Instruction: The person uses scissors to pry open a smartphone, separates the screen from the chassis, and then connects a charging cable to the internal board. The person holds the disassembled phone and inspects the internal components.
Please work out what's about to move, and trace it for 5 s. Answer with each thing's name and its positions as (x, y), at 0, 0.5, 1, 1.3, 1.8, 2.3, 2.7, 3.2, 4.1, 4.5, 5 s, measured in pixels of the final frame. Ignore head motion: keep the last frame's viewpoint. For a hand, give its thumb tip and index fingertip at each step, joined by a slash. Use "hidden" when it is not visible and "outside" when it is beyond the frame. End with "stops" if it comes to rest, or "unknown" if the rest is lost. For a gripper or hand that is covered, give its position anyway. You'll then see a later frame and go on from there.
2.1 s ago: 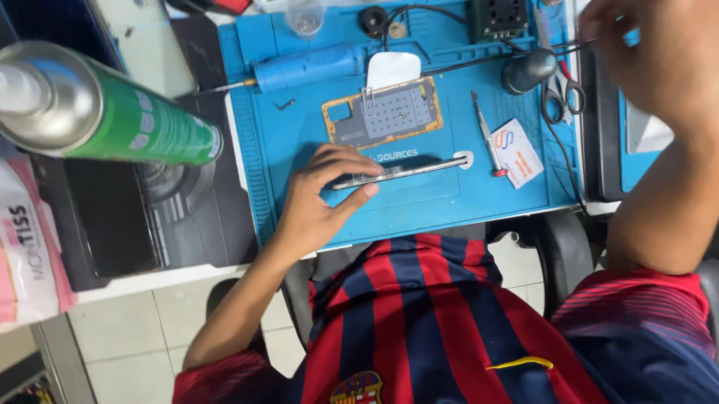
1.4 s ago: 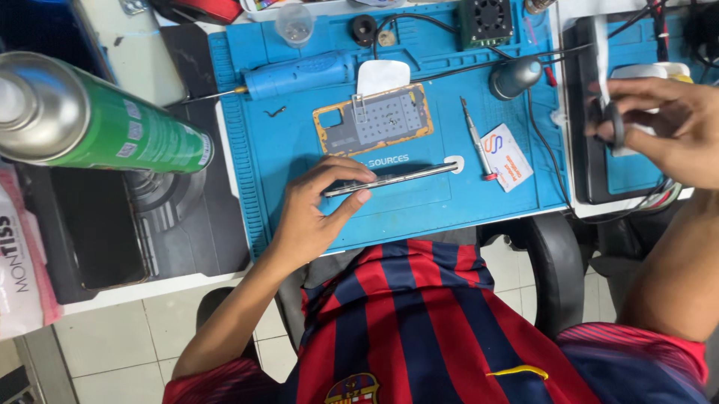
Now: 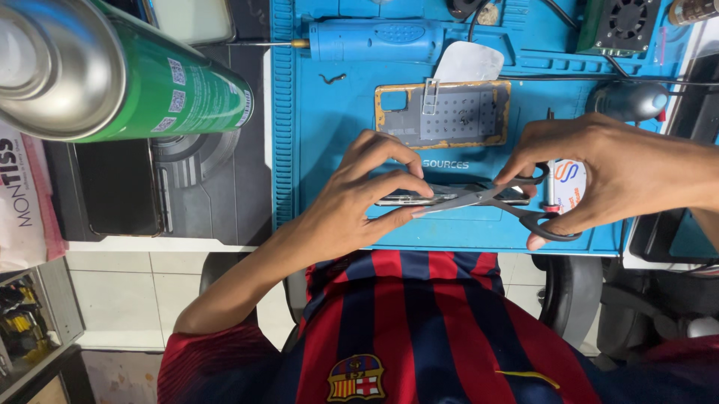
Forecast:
black-handled scissors: (492, 196) (491, 200) (492, 200) (494, 200) (493, 200) (491, 201) (489, 200) (485, 199) (492, 196) (503, 178) hidden
left hand: (417, 220)/(426, 199) (418, 220)/(423, 197) (416, 220)/(423, 199) (420, 220)/(427, 198) (421, 220)/(426, 200) (422, 221)/(423, 203) (423, 217)/(422, 201) (425, 220)/(422, 201) (427, 221)/(435, 176) (428, 213)/(431, 180) (428, 214)/(429, 180)
right hand: (543, 243)/(497, 190) (544, 252)/(502, 195) (545, 246)/(501, 193) (552, 237)/(499, 198) (541, 231)/(497, 194) (543, 230)/(496, 196) (532, 233)/(489, 194) (524, 233)/(485, 194) (523, 235)/(491, 188) (550, 203)/(520, 174) (538, 103)/(544, 65)

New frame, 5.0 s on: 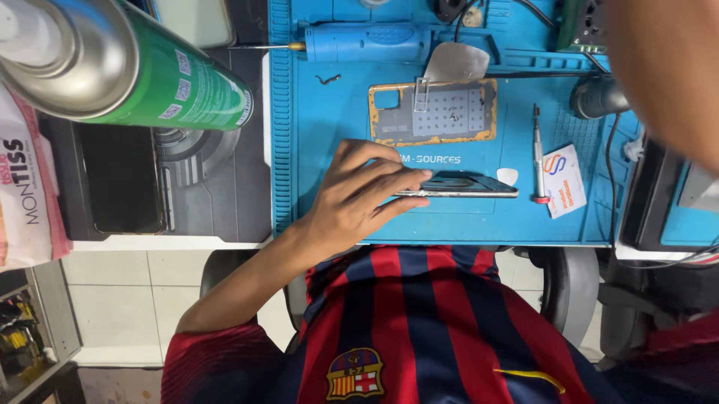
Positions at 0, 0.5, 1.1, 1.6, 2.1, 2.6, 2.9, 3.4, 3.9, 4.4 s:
smartphone with back cover removed: (447, 189) (442, 188) (441, 189) (435, 186) (437, 190) (442, 194) (448, 190) (457, 187) (458, 183) (462, 181)
left hand: (425, 207)/(425, 172) (419, 207)/(419, 169) (415, 192)/(416, 169) (406, 190)/(413, 159) (409, 194)/(410, 168) (411, 199)/(403, 179) (407, 202)/(400, 173) (397, 158)/(358, 172) (405, 86)/(397, 68) (435, 59)/(429, 41)
right hand: (522, 99)/(525, 63) (480, 78)/(481, 43) (468, 75)/(475, 44) (436, 201)/(425, 185) (438, 197)/(447, 186) (442, 210)/(454, 188) (446, 207)/(468, 188) (459, 202)/(470, 181) (475, 194)/(474, 173) (477, 195)/(478, 169)

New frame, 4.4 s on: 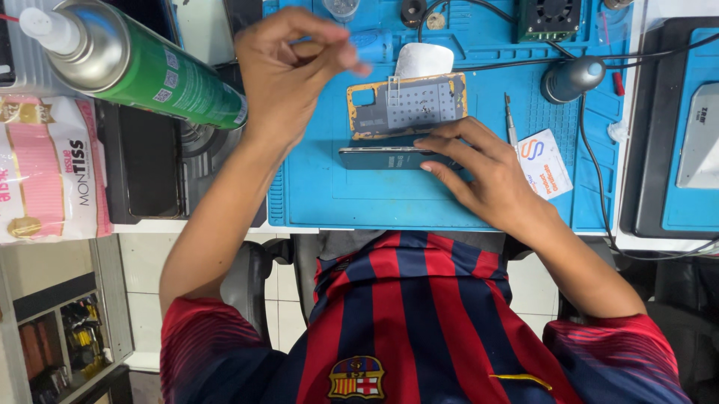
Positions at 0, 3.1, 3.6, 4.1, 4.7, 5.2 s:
smartphone with back cover removed: (409, 156) (456, 92) (449, 96) (460, 89) (374, 127) (414, 169)
left hand: (354, 48)/(344, 35) (397, 18)/(388, 14) unknown
right hand: (425, 169)/(420, 143) (467, 119)/(444, 101) (460, 118)/(438, 102) (470, 113)/(453, 102) (499, 115)/(505, 94) (483, 177)/(488, 158)

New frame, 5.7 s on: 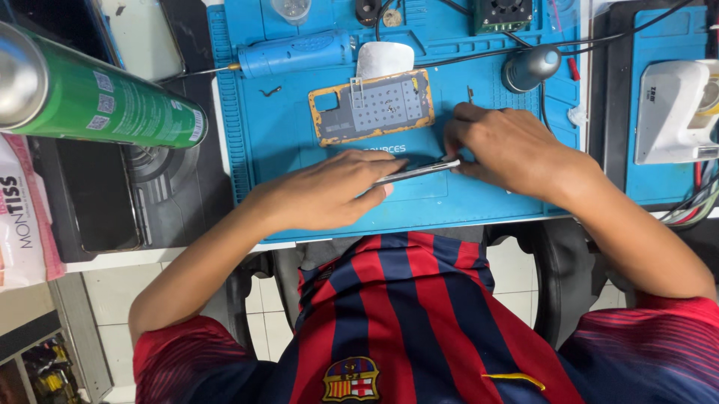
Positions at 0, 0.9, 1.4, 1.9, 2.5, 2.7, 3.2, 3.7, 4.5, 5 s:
smartphone with back cover removed: (399, 175) (407, 165) (397, 161) (397, 162) (398, 164) (398, 164) (402, 162) (402, 162) (413, 151) (359, 133)
small white pry pick: (454, 166) (415, 173) (407, 165) (407, 164) (433, 163) (443, 163) (451, 155) (460, 149) (491, 138) (433, 173)
left hand: (384, 194)/(395, 164) (375, 184)/(384, 177) (390, 175)/(397, 162) (400, 177)/(398, 162) (400, 177)/(402, 160) (399, 176)/(401, 160) (399, 173)/(401, 156) (398, 174)/(398, 159) (393, 161)/(384, 148) (367, 146)/(354, 102)
right hand: (465, 170)/(461, 154) (425, 182)/(421, 168) (416, 173)/(423, 161) (415, 174)/(424, 164) (445, 163)/(457, 171) (453, 165)/(467, 177) (469, 161)/(457, 157) (470, 154)/(465, 149) (499, 137)/(511, 123) (437, 173)/(452, 165)

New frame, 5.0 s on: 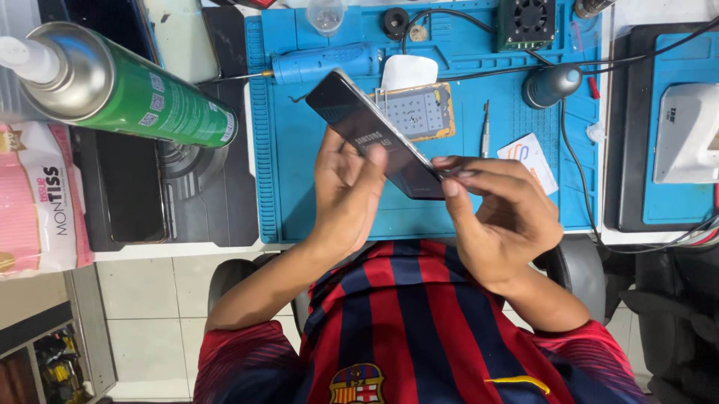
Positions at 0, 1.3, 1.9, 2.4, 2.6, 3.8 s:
smartphone with back cover removed: (376, 137) (363, 150) (351, 152) (345, 146) (351, 148) (339, 156)
small white pry pick: (446, 177) (439, 202) (425, 190) (423, 183) (416, 185) (391, 185)
left hand: (382, 149)/(373, 108) (395, 172)/(347, 124) (389, 171)/(338, 123) (380, 157)/(330, 110) (382, 160)/(330, 113) (384, 186)/(345, 129)
right hand: (449, 178)/(464, 172) (432, 202)/(450, 201) (419, 192)/(431, 188) (417, 188)/(429, 185) (410, 182)/(420, 184) (382, 189)/(397, 183)

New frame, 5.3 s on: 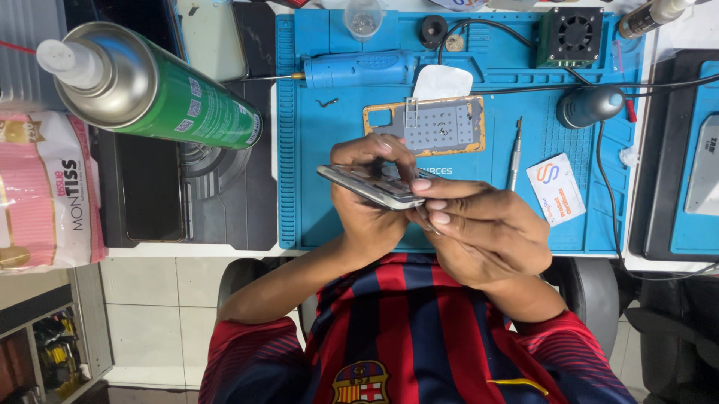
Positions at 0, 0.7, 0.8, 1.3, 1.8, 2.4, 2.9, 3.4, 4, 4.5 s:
smartphone with back cover removed: (373, 185) (388, 187) (388, 187) (422, 188) (438, 191) (407, 180) (403, 196) (434, 169) (423, 182) (428, 185)
small white pry pick: (425, 215) (436, 224) (439, 226) (457, 216) (439, 216) hidden hidden hidden hidden hidden
left hand: (436, 207)/(386, 152) (448, 203)/(386, 157) (449, 203)/(387, 156) (459, 198)/(413, 155) (459, 207)/(434, 155) (430, 213)/(409, 137) (423, 248)/(411, 154) (412, 223)/(387, 103) (392, 221)/(378, 150) (389, 224)/(372, 157)
right hand: (415, 217)/(437, 213) (424, 217)/(452, 223) (428, 218)/(457, 224) (450, 215)/(471, 220) (434, 206)/(453, 209) (464, 173)/(463, 132) (449, 256)/(440, 161) (459, 222)/(489, 132) (447, 223)/(459, 144) (458, 229)/(464, 145)

